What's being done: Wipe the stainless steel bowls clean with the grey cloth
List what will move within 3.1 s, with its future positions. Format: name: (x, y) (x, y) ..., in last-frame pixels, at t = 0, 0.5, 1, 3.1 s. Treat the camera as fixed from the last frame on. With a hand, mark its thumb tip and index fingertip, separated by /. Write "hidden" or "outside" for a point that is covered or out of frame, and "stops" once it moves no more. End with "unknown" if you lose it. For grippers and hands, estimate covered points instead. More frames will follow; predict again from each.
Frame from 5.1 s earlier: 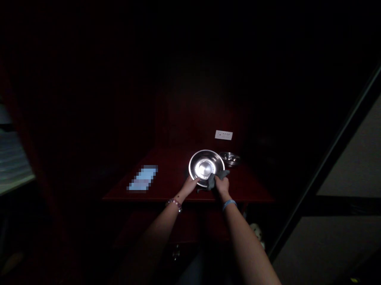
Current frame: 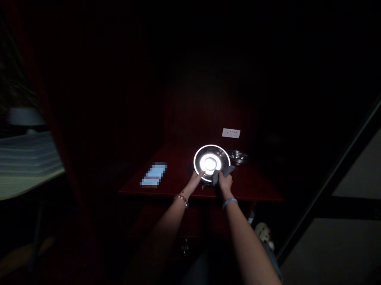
grey cloth: (221, 174) (226, 174) (228, 174) (227, 169)
left hand: (206, 172)/(203, 164) (204, 174)/(206, 173) (206, 171)/(204, 164) (201, 173)/(200, 170)

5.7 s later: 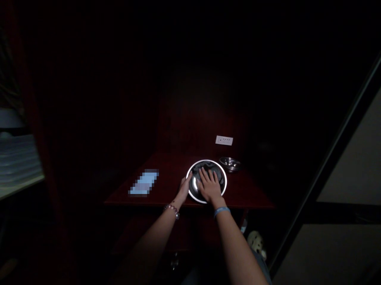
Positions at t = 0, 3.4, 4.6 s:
large stainless steel bowl: (207, 181) (204, 183) (193, 175)
grey cloth: (208, 173) (202, 169) (195, 175)
left hand: (192, 172)/(194, 174) (188, 172)/(191, 175) (175, 176)/(184, 173)
right hand: (198, 181)/(199, 170) (191, 172)/(191, 166) (187, 189)/(182, 176)

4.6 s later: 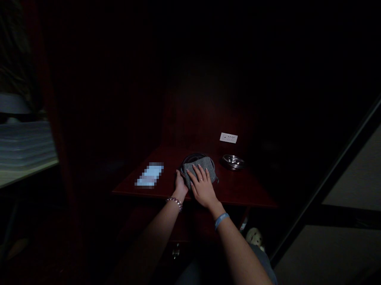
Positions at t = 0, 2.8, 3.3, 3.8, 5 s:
large stainless steel bowl: (197, 170) (200, 170) (202, 175) (204, 179) (199, 172)
grey cloth: (200, 170) (210, 165) (212, 164) (209, 167) hidden
left hand: (179, 170)/(188, 168) (186, 168)/(191, 164) (187, 167)/(193, 167) (190, 168)/(194, 169) (181, 168)/(188, 165)
right hand: (192, 184)/(187, 170) (205, 170)/(207, 159) (214, 169)/(215, 159) (206, 167)/(207, 159) unknown

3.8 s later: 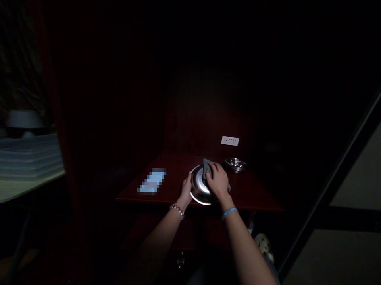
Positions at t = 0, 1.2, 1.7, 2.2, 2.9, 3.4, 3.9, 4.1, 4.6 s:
large stainless steel bowl: (207, 184) (201, 177) (213, 165) (204, 171) (201, 169) (206, 171) (213, 165) (209, 167) (215, 172)
grey cloth: (211, 171) hidden (227, 164) (204, 182) (215, 171) (218, 175) (220, 178) (213, 180) (229, 175)
left hand: (192, 173)/(196, 174) (184, 173)/(190, 170) (196, 173)/(198, 171) (190, 169)/(200, 170) (193, 173)/(197, 172) (194, 173)/(199, 172) unknown

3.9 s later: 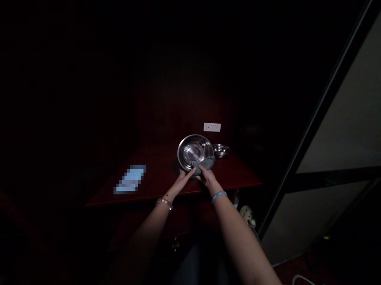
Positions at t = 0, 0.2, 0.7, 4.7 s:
grey cloth: (204, 165) (197, 168) (212, 161) (202, 165)
right hand: (197, 166)/(197, 166) (192, 170)/(192, 169) (211, 164)/(211, 167) (200, 165)/(201, 166)

